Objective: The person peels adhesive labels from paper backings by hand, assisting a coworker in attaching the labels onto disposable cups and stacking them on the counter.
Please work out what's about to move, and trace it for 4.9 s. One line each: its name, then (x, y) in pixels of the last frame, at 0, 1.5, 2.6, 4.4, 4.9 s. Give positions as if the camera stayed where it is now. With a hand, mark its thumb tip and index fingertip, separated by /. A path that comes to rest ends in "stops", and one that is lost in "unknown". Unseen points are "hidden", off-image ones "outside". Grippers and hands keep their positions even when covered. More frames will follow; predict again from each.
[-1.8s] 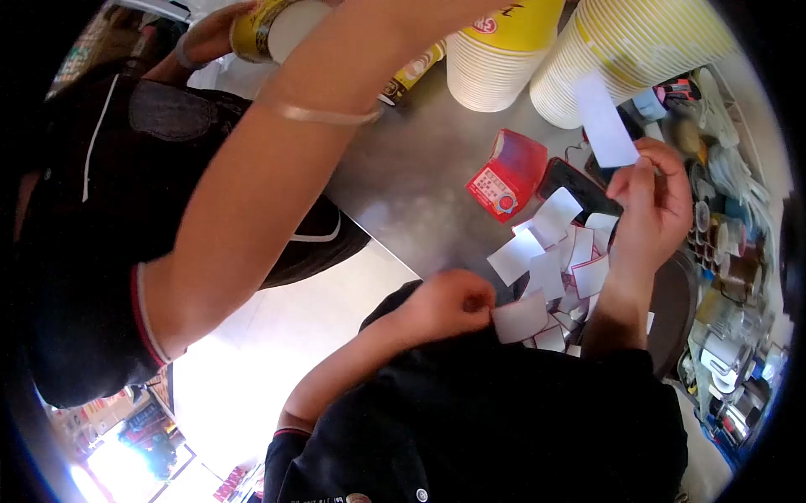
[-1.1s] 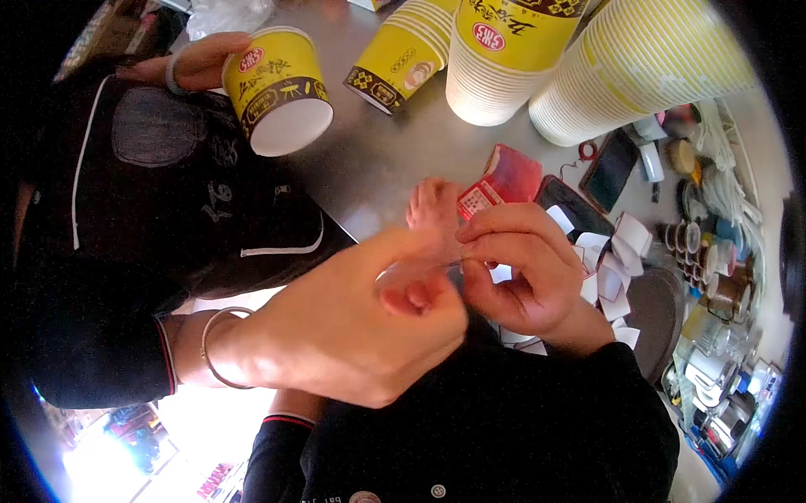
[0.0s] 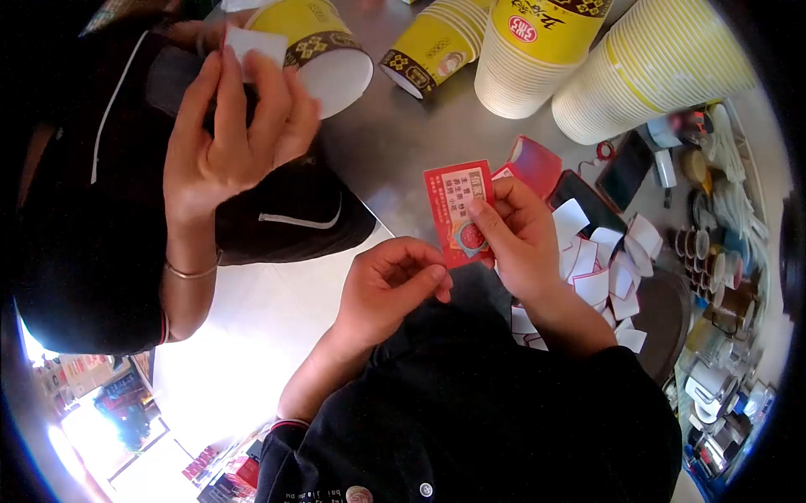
red adhesive label: (461, 214) (509, 204) hidden (357, 178) hidden
red adhesive label: hidden hidden (467, 215) hidden (449, 201)
left hand: (438, 270)/(443, 262) (427, 268)/(425, 262) (467, 238)/(462, 206) (476, 252)/(481, 228) (438, 246)/(432, 182)
right hand: (475, 200)/(471, 201) (545, 192)/(548, 182) (501, 183)/(501, 174) (455, 205)/(460, 184) (449, 212)/(450, 160)

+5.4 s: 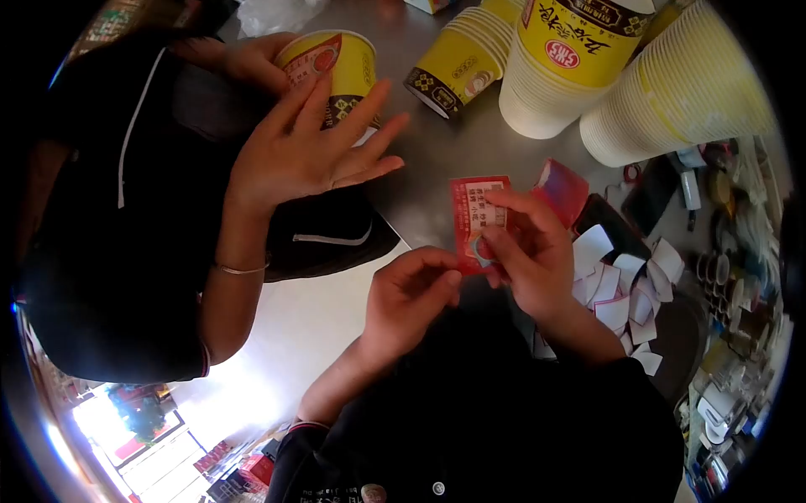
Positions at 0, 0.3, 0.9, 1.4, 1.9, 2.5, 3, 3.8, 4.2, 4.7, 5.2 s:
red adhesive label: (481, 224) (478, 233) (425, 282) (415, 288) (573, 185) (484, 219) (454, 232) hidden hidden hidden hidden
red adhesive label: hidden hidden (492, 264) (492, 264) (492, 264) (480, 274) (478, 302) (459, 328) (455, 334) (444, 339) (413, 350)
left hand: (450, 281)/(458, 264) (455, 289)/(461, 273) (444, 312)/(446, 302) (439, 314)/(439, 308) (511, 316)/(513, 303) (482, 281)/(475, 237) (462, 294)/(459, 264) (452, 324)/(436, 288) (429, 322)/(443, 313) (431, 326)/(433, 321) (443, 323)/(442, 318)
right hand: (491, 235)/(489, 199) (489, 242)/(488, 203) (467, 275)/(465, 246) (465, 316)/(461, 305) (613, 241)/(614, 231) (531, 251)/(536, 239) (500, 262)/(504, 251) (467, 288)/(466, 243) (472, 280)/(474, 239) (459, 286)/(467, 242) (461, 326)/(463, 316)

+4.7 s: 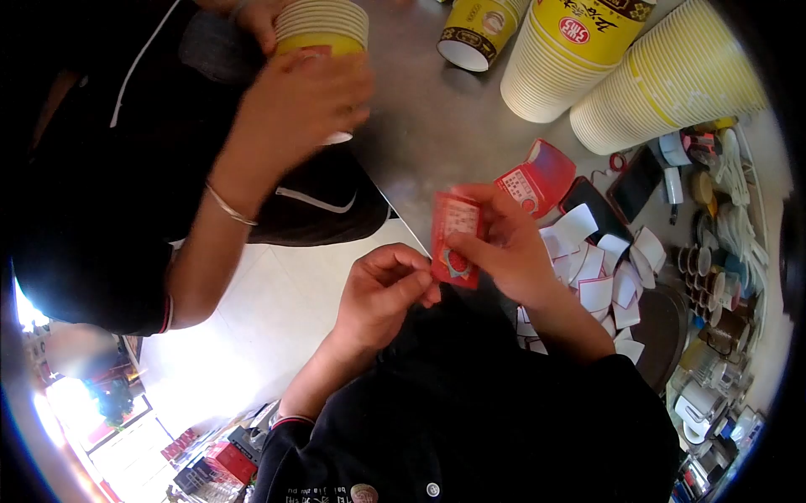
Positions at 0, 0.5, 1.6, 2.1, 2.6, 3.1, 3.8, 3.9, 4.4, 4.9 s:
red adhesive label: (457, 239) (422, 253) (608, 205) (628, 264) hidden hidden hidden hidden hidden hidden
red adhesive label: hidden hidden (463, 224) (466, 222) (470, 220) (512, 218) (485, 240) (465, 247) (420, 239) (580, 211)
left hand: (423, 274)/(425, 269) (434, 275)/(434, 268) (465, 242)/(464, 209) (452, 239)/(464, 248) (471, 241)/(443, 188) (458, 250)/(468, 239) (456, 260)/(464, 254) (454, 260)/(460, 255) (449, 269)/(450, 264) (461, 275)/(459, 272)
right hand: (453, 234)/(463, 191) (455, 274)/(457, 263) (600, 208)/(608, 199) (530, 249)/(541, 237) (515, 236)/(543, 189) (509, 213)/(516, 172) (484, 235)/(493, 188) (487, 242)/(495, 198) (471, 271)/(473, 255) (610, 206)/(617, 198)

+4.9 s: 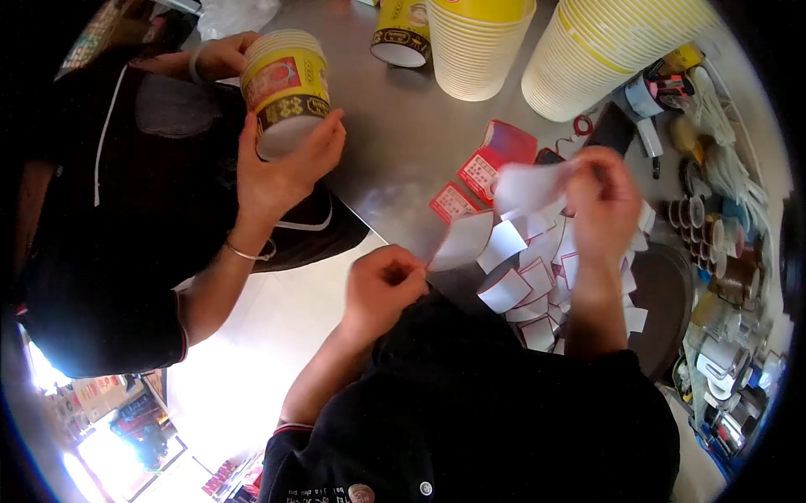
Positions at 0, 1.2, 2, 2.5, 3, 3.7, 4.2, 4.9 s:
red adhesive label: (531, 187) (415, 152) (372, 173) hidden hidden hidden hidden hidden
red adhesive label: (453, 205) (402, 233) (404, 230) (405, 227) (424, 207) (380, 253) (352, 253) (549, 162)
left hand: (425, 274)/(423, 271) (412, 249)/(386, 201) (410, 246)/(378, 197) (405, 257)/(386, 225) (381, 258)/(389, 249) (374, 270)/(378, 260) (397, 272)/(392, 265) (467, 223)/(456, 217)
right hand: (565, 174)/(570, 165) (463, 185)/(466, 171) (425, 210)/(425, 191) (410, 225)/(425, 172) (427, 200)/(433, 171) (414, 255)/(405, 221) (417, 270)/(408, 257) (593, 176)/(598, 165)

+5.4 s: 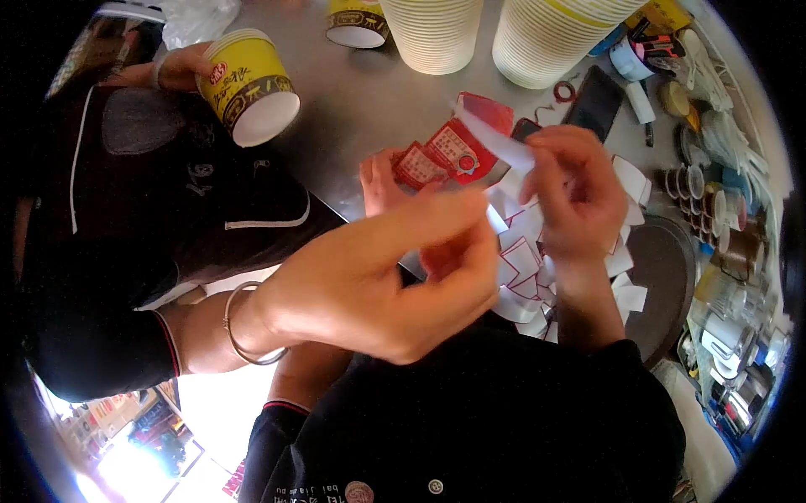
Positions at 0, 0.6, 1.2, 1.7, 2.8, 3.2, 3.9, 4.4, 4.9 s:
red adhesive label: (494, 136) (365, 216) hidden hidden hidden hidden hidden hidden hidden
red adhesive label: (419, 167) (409, 188) (399, 209) (413, 197) (450, 224) (510, 119) (451, 129) (375, 142) (331, 165)
red adhesive label: hidden hidden hidden hidden hidden hidden (420, 185) (413, 220) (398, 230)
left hand: (446, 199)/(441, 185) (375, 210)/(370, 212) (379, 255)/(380, 239) (369, 258)/(376, 245) (396, 265)/(391, 251) (449, 186)/(436, 171) (428, 198)/(396, 163) (409, 244)/(387, 200) (393, 256)/(355, 201)
right hand: (534, 158)/(536, 148) (447, 228)/(434, 215) (390, 216)/(400, 166) (407, 204)/(417, 157) (461, 211)/(459, 200) (558, 145)/(562, 132) (516, 149)/(513, 129) (445, 183)/(442, 161) (403, 203)/(392, 186)

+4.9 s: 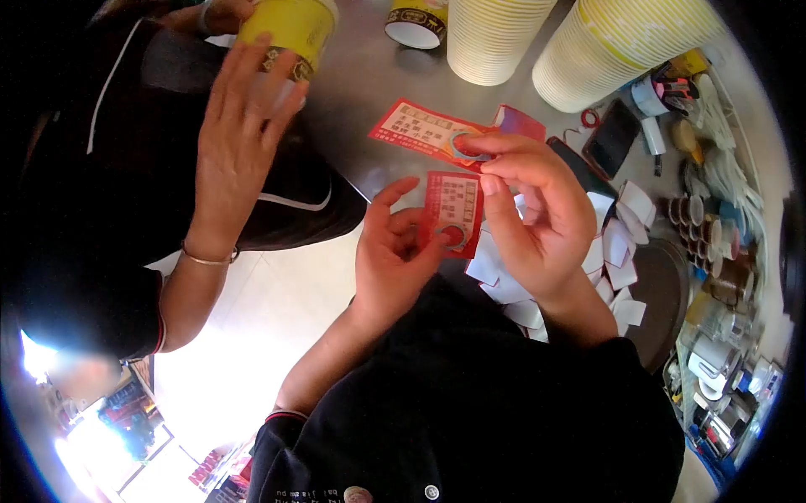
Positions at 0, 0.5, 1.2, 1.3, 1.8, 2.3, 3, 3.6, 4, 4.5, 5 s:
red adhesive label: (431, 135) (404, 141) hidden hidden hidden hidden hidden hidden hidden hidden hidden
red adhesive label: (453, 215) (455, 226) (465, 194) (467, 191) (460, 195) (383, 216) (552, 131) (528, 132) (484, 137) (426, 157) (388, 143)
red adhesive label: hidden hidden hidden hidden hidden hidden hidden (459, 180) (446, 189) (443, 216) (439, 217)
left hand: (446, 239)/(413, 183) (402, 206)/(369, 178) (415, 248)/(422, 232) (416, 247)/(423, 232) (412, 248)/(417, 233) (417, 249)/(417, 236) (478, 186)/(463, 162) (467, 191)/(438, 153) (449, 212)/(429, 176) (445, 245)/(426, 206) (438, 234)/(403, 191)
right hand: (491, 181)/(489, 163) (465, 194)/(463, 176) (466, 190)/(480, 137) (466, 190)/(480, 137) (459, 197)/(472, 145) (431, 255)/(432, 237) (603, 151)/(603, 141) (576, 151)/(576, 138) (543, 165)/(538, 148) (485, 192)/(487, 179) (449, 207)/(449, 189)

